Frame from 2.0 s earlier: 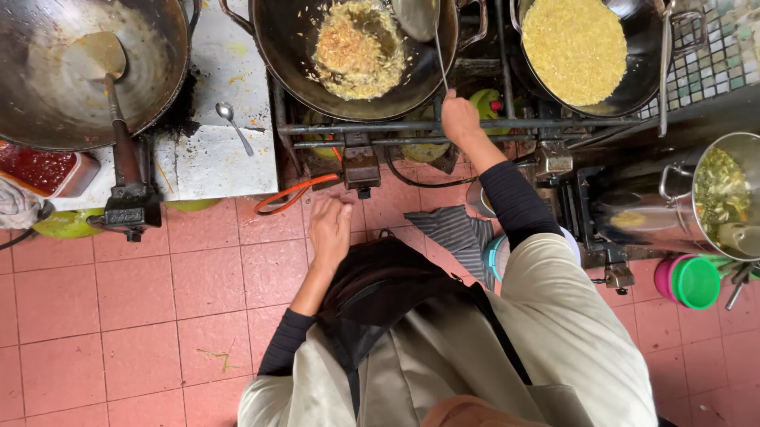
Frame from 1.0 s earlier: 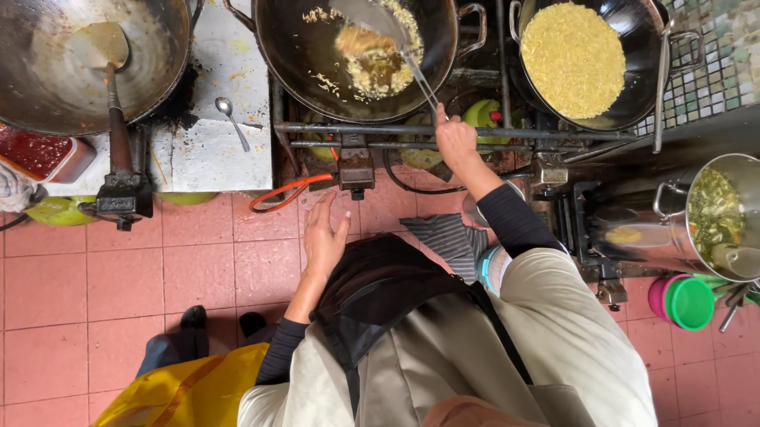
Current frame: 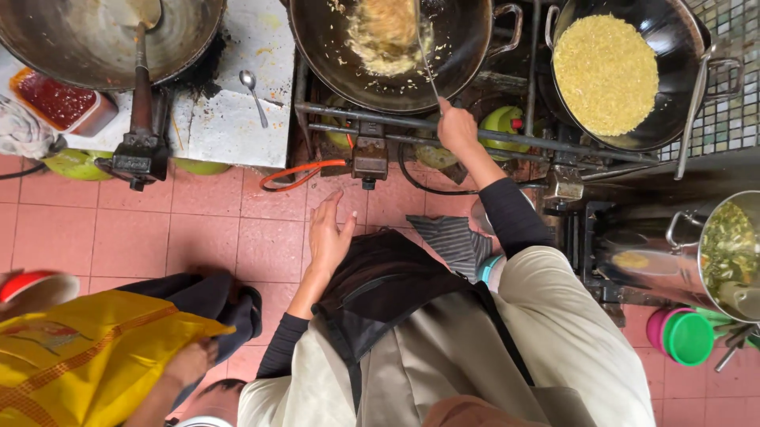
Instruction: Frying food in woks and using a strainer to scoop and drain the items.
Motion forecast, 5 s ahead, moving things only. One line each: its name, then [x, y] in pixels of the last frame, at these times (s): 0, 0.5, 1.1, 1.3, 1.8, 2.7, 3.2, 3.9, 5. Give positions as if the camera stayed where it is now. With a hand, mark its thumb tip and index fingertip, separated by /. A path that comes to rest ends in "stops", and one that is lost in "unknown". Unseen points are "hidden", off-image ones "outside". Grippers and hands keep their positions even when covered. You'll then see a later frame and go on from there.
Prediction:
metal mesh strainer with wire handle: [424, 38] [425, 21] [411, 52] [443, 9] [372, 44] [432, 20] [350, 30] outside [419, 6]
left hand: [353, 215]/[340, 192] [222, 186]/[173, 175] [320, 219]/[315, 209] [323, 219]/[317, 210] [298, 218]/[295, 212] [250, 208]/[250, 203] [244, 202]/[244, 198] [284, 212]/[283, 205] [304, 213]/[301, 208]
right hand: [444, 124]/[438, 100] [456, 93]/[451, 70] [517, 124]/[495, 101] [509, 115]/[498, 85] [399, 129]/[393, 119] [436, 115]/[443, 95] [357, 118]/[359, 107] [429, 109]/[428, 82] [461, 115]/[458, 93]

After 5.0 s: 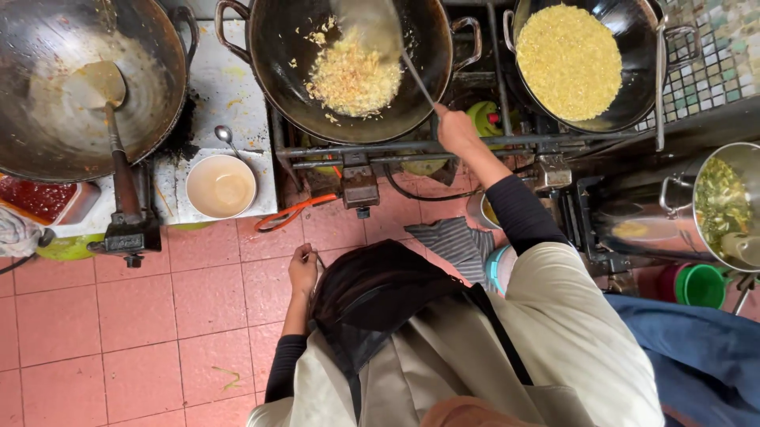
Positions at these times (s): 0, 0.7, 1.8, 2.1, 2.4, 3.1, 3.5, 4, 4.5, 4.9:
metal mesh strainer with wire handle: [382, 33] [373, 18] [386, 61] [366, 85] [379, 75] [359, 70] [383, 51] [379, 59] [401, 62] [407, 61]
long all-steel spatula: [660, 74] [660, 74] [660, 74] [660, 74] [660, 74] [660, 74] [643, 82] [663, 79] [613, 111] [636, 86]
left hand: [314, 248]/[310, 244] [313, 249]/[308, 245] [312, 240]/[309, 236] [311, 244]/[307, 240] [310, 248]/[307, 242] [410, 218]/[403, 204] [418, 206]/[412, 193] [418, 201]/[411, 189] [422, 206]/[417, 195] [423, 209]/[418, 198]
right hand: [444, 123]/[436, 104] [442, 108]/[431, 85] [455, 168]/[447, 141] [443, 182]/[429, 159] [449, 174]/[436, 151] [446, 160]/[445, 146] [619, 143]/[640, 121] [661, 148]/[678, 139] [622, 157]/[622, 157] [657, 139]/[670, 128]

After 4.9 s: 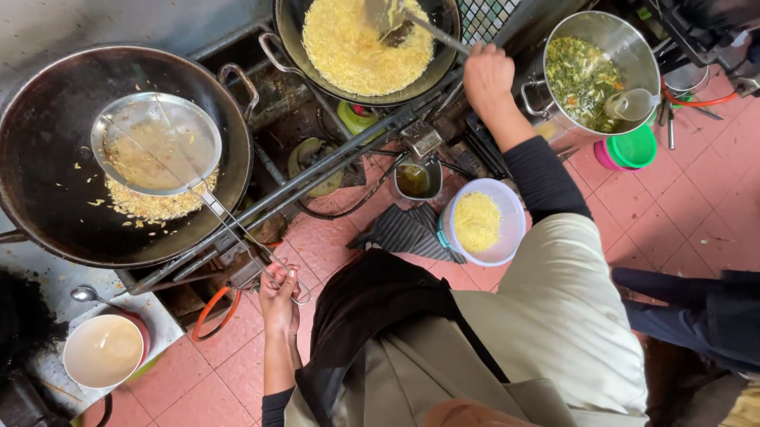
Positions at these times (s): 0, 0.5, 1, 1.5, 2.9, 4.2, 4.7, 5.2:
metal mesh strainer with wire handle: [169, 157] [157, 168] [160, 164] [159, 159] [161, 158] [162, 162] [166, 164] [175, 159]
long all-steel spatula: [422, 26] [424, 83] [378, 61] [411, 16] [394, 48] [450, 13] [346, 15] [435, 89]
right hand: [477, 62]/[482, 44] [478, 76]/[489, 81] [421, 93]/[423, 90] [466, 65]/[467, 42] [456, 97]/[455, 79] [481, 43]/[482, 43] [403, 44]/[399, 28] [505, 93]/[498, 87]

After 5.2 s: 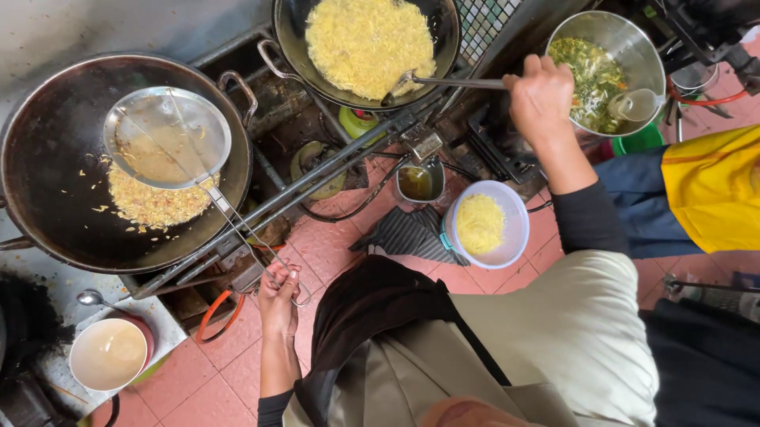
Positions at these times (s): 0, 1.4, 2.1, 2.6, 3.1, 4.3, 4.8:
metal mesh strainer with wire handle: [179, 152] [188, 144] [181, 144] [184, 147] [158, 160] [141, 181] [109, 183]
long all-steel spatula: [439, 82] [378, 33] [472, 13] [455, 9] [422, 7] [252, 143] [252, 143]
left hand: [293, 272]/[285, 262] [298, 262]/[289, 252] [296, 261]/[287, 251] [302, 262]/[292, 252] [306, 266]/[294, 257] [171, 375]/[169, 377] [213, 393]/[211, 394]
right hand: [511, 86]/[504, 80] [423, 97]/[425, 81] [485, 81]/[495, 55] [476, 71]/[478, 48] [428, 58]/[437, 32] [251, 238]/[248, 227] [240, 224]/[236, 215]

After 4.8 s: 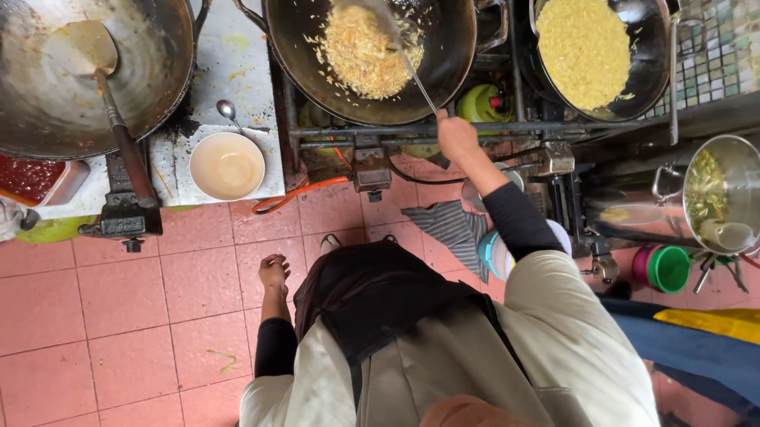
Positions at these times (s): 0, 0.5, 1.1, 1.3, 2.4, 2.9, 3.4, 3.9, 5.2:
metal mesh strainer with wire handle: [382, 21] [408, 65] [420, 34] [392, 27] [377, 25] [338, 17] [447, 15] [350, 56] [346, 52]
left hand: [280, 254]/[276, 254] [287, 258]/[282, 258] [288, 268]/[281, 269] [289, 271]/[283, 272] [349, 221]/[340, 218] [332, 235]/[321, 232] [247, 231]/[236, 234] [228, 205]/[217, 205] [229, 195]/[209, 188]
right hand: [448, 128]/[448, 119] [440, 154]/[438, 150] [447, 125]/[444, 102] [457, 133]/[450, 100] [457, 144]/[446, 116] [424, 107]/[407, 78] [476, 127]/[481, 113] [376, 143]/[370, 139] [373, 136]/[369, 131]

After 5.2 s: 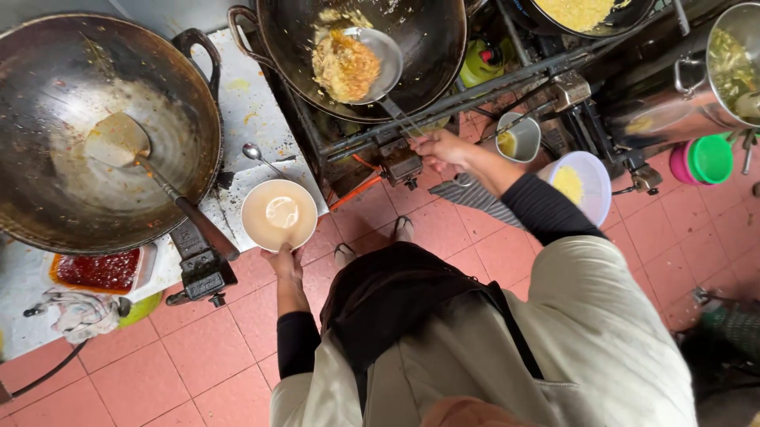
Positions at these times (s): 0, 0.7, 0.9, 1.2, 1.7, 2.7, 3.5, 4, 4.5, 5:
metal mesh strainer with wire handle: [373, 77] [383, 42] [438, 25] [431, 68] [358, 37] [375, 53] [362, 72] [385, 86] [325, 36] [393, 33]
red paper bowl with cream interior: [279, 215] [330, 224] [376, 228] [414, 243] [428, 251] [476, 252] [432, 266] [468, 302] [487, 343] [411, 314]
left hand: [289, 242]/[269, 240] [288, 255]/[262, 237] [296, 255]/[271, 234] [298, 256]/[274, 234] [295, 266]/[269, 247] [291, 251]/[263, 230] [285, 260]/[260, 241] [293, 263]/[267, 243] [296, 271]/[266, 252] [284, 267]/[254, 249]
right hand: [419, 151]/[412, 147] [429, 126]/[423, 123] [488, 106]/[485, 104] [493, 147]/[486, 142] [384, 128]/[381, 126] [406, 137]/[406, 136] [442, 159]/[437, 157] [471, 167]/[467, 164] [381, 113]/[380, 112] [454, 117]/[451, 113]

